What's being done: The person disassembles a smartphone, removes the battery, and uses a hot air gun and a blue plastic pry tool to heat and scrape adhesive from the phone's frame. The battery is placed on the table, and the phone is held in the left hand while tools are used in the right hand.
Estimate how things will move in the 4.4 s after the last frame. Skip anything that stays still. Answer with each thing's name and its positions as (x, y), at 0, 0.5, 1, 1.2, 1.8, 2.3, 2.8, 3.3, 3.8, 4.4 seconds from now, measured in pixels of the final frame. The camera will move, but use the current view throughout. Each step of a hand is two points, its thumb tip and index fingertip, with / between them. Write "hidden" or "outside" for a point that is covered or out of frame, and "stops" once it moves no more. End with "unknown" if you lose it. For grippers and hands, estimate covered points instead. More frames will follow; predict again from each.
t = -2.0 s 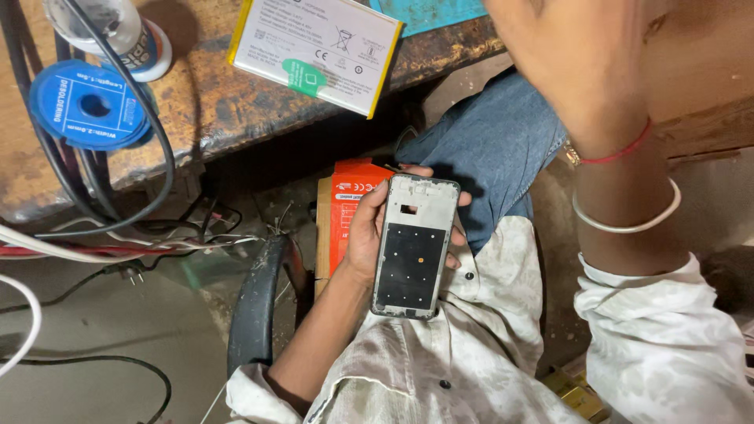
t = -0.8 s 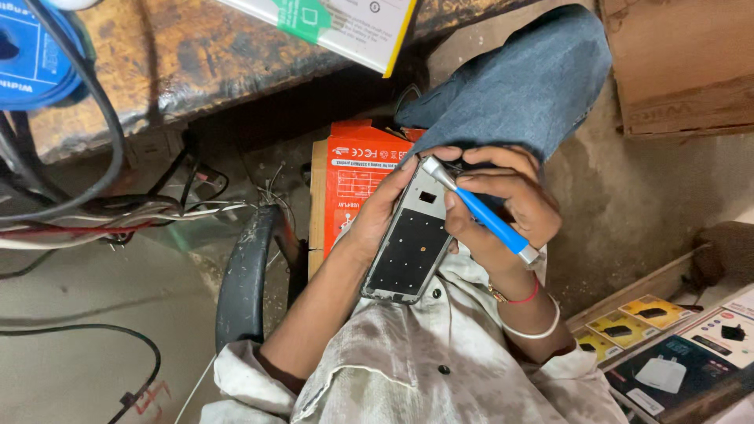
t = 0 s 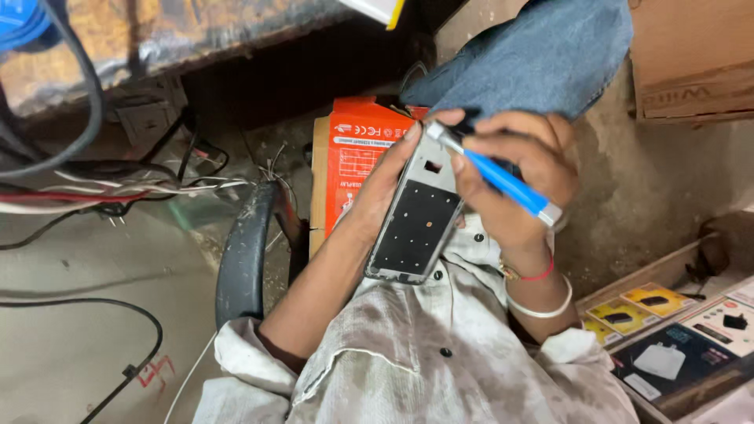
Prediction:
gray and black smartphone frame: (418, 206) (405, 208) (421, 221) (423, 216) (426, 218) (419, 219) (428, 204) (425, 199) (441, 215) (431, 208)
blue-handled metal-tipped pry tool: (495, 174) (447, 243) (465, 226) (540, 215) (497, 194) (465, 229) (434, 300) (448, 280) (451, 231) (427, 248)
left hand: (409, 129)/(448, 128) (396, 131)/(439, 112) (414, 136)/(458, 124) (406, 138)/(455, 125) (417, 144)/(459, 132) (416, 143)/(453, 132) (406, 137)/(443, 129) (402, 127)/(440, 119) (390, 155)/(462, 146) (382, 167)/(457, 152)
right hand: (450, 181)/(465, 162) (412, 222)/(428, 202) (428, 225)/(435, 207) (494, 190)/(508, 172) (452, 172)/(456, 170) (428, 207)/(429, 202) (400, 276)/(402, 263) (408, 273)/(410, 260) (421, 209)/(439, 192) (413, 225)/(426, 205)

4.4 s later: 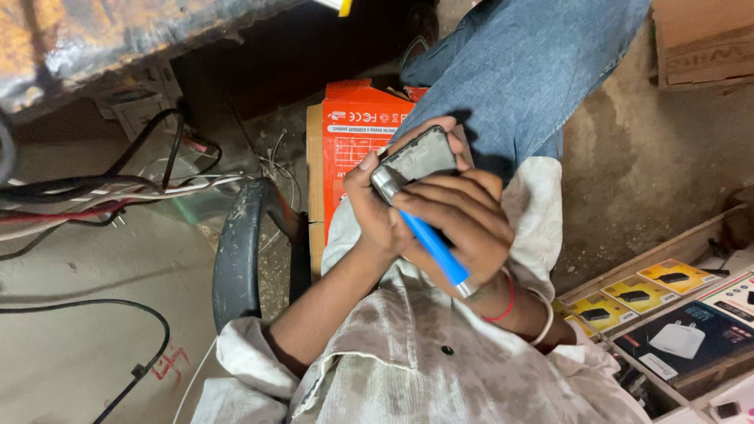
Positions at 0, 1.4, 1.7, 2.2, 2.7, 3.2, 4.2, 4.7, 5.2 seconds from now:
blue-handled metal-tipped pry tool: (423, 233) (482, 195) (488, 193) (463, 214) (446, 236) (468, 223) (457, 226) (445, 241) (444, 243)
left hand: (370, 147)/(453, 125) (368, 158)/(442, 120) (369, 157)/(442, 119) (371, 158)/(444, 122) (370, 161)/(446, 123) (372, 162)/(444, 123) (377, 163)/(445, 123) (368, 162)/(445, 124) (376, 160)/(450, 122)
right hand: (407, 209)/(419, 188) (439, 182)/(450, 160) (445, 177)/(456, 153) (433, 190)/(443, 169) (423, 210)/(434, 187) (426, 209)/(435, 187) (429, 194)/(436, 172) (422, 208)/(427, 190) (416, 208)/(421, 184)

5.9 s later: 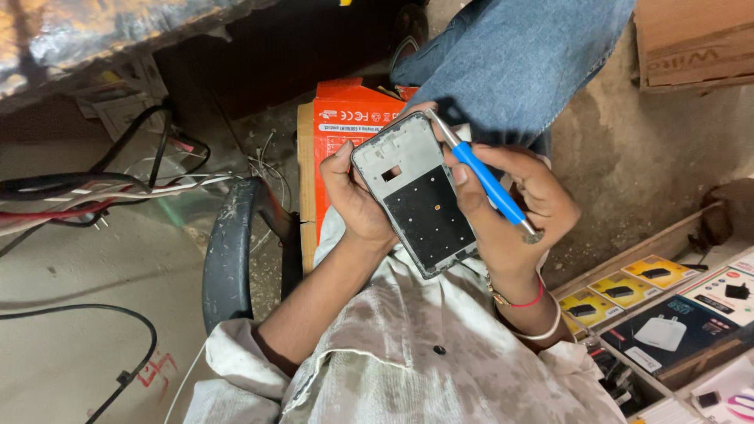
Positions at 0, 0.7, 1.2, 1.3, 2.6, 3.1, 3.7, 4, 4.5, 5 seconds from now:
gray and black smartphone frame: (417, 193) (417, 193) (417, 209) (420, 205) (420, 205) (417, 206) (419, 203) (421, 206) (422, 203) (422, 210)
blue-handled metal-tipped pry tool: (483, 177) (491, 175) (469, 194) (489, 193) (498, 206) (492, 206) (482, 219) (499, 215) (494, 211) (500, 221)
left hand: (336, 140)/(429, 114) (346, 151)/(435, 122) (357, 151)/(451, 143) (349, 153)/(447, 138) (346, 155)/(448, 138) (347, 156)/(449, 149) (351, 172)/(444, 139) (352, 173)/(451, 145) (354, 172)/(453, 144) (355, 182)/(452, 149)
right hand: (460, 171)/(477, 155) (472, 165)/(480, 155) (450, 193)/(455, 179) (474, 187)/(477, 173) (484, 195)/(495, 179) (473, 198)/(479, 180) (467, 203)/(489, 192) (489, 203)/(500, 188) (478, 201)/(487, 187) (492, 207)/(501, 194)

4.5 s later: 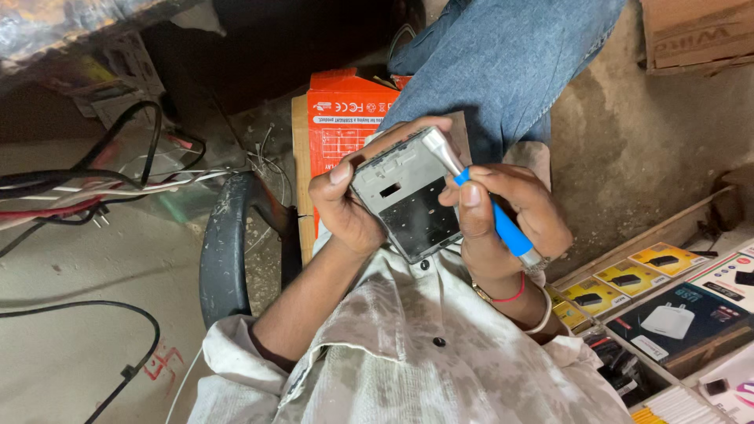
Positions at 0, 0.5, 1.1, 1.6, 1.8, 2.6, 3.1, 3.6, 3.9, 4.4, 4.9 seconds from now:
blue-handled metal-tipped pry tool: (484, 200) (491, 210) (476, 216) (488, 219) (493, 207) (494, 198) (488, 204) (481, 207) (449, 226) (471, 208) (505, 192)
left hand: (339, 165)/(441, 134) (340, 175)/(440, 139) (347, 167)/(452, 139) (339, 182)/(433, 134) (345, 177)/(441, 134) (343, 169)/(443, 131) stops
right hand: (468, 191)/(477, 176) (482, 196)/(492, 182) (467, 196)/(479, 180) (474, 199)/(485, 185) (480, 200)/(489, 177) (477, 186)/(483, 170) (467, 189)/(475, 171) (459, 191)/(466, 174) (427, 209)/(437, 194) (458, 186)/(464, 172) (470, 180)/(474, 163)

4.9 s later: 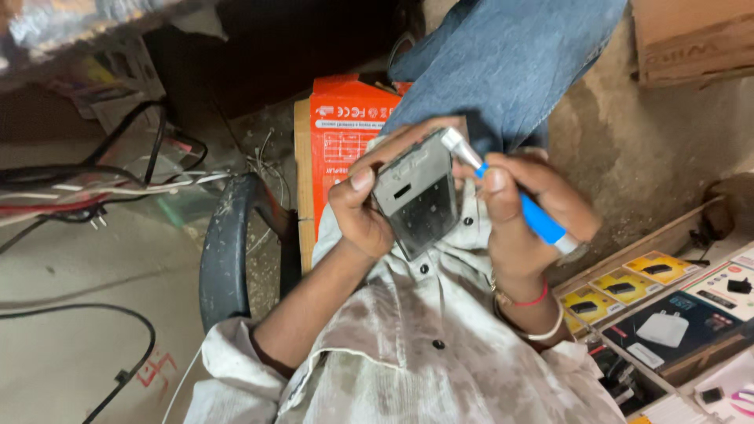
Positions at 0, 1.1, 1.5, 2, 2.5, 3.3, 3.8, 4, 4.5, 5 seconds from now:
gray and black smartphone frame: (418, 196) (409, 202) (408, 199) (422, 225) (424, 207) (414, 202) (423, 221) (427, 220) (435, 220) (435, 218)
blue-handled metal-tipped pry tool: (511, 194) (583, 191) (533, 191) (500, 189) (505, 154) (481, 170) (563, 242) (560, 237) (526, 188) (538, 181)
left hand: (356, 168)/(446, 130) (325, 128)/(433, 109) (330, 125)/(441, 106) (413, 125)/(489, 124) (418, 114)/(479, 105) (408, 120)/(474, 109) (393, 131)/(465, 116) (394, 129)/(467, 115) (422, 149)/(483, 137) (426, 148)/(491, 129)
right hand: (477, 182)/(481, 165) (589, 179)/(573, 171) (530, 185)/(530, 165) (471, 180)/(487, 158) (466, 145)/(474, 129) (445, 154)/(454, 141) (567, 278)/(550, 209) (553, 268)/(549, 211) (446, 194)/(510, 164) (493, 171)/(527, 156)

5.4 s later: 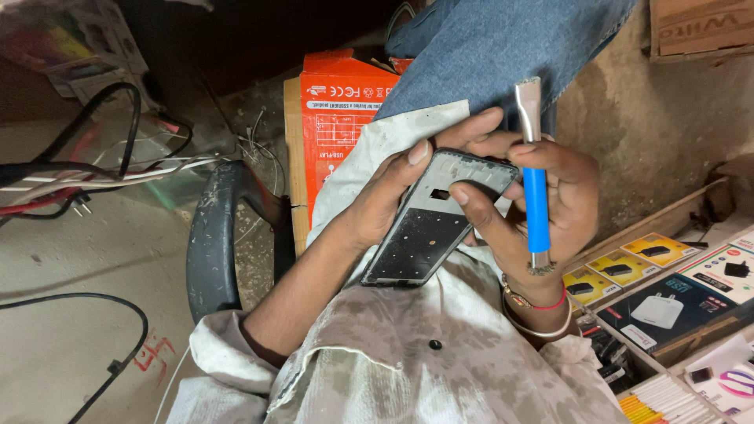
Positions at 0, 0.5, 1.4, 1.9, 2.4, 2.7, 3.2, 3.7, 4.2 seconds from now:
gray and black smartphone frame: (434, 218) (435, 218) (433, 214) (435, 218) (434, 221) (433, 213) (444, 206) (445, 214) (446, 218)
blue-handled metal-tipped pry tool: (535, 179) (539, 178) (537, 166) (534, 174) (527, 174) (598, 182) (584, 216) (588, 235) (587, 230)
left hand: (422, 142)/(492, 123) (432, 147)/(495, 130) (421, 132)/(485, 108) (415, 139)/(485, 117) (428, 146)/(494, 125) (407, 132)/(482, 96) (406, 149)/(478, 153) (406, 167)/(482, 171) (410, 170)/(488, 175)
right hand: (456, 188)/(522, 154) (463, 183)/(530, 159) (499, 174)/(529, 142) (486, 179)/(526, 147) (463, 175)/(515, 146) (554, 174)/(609, 144) (537, 255)/(591, 183) (565, 293)/(591, 215) (571, 283)/(586, 201)

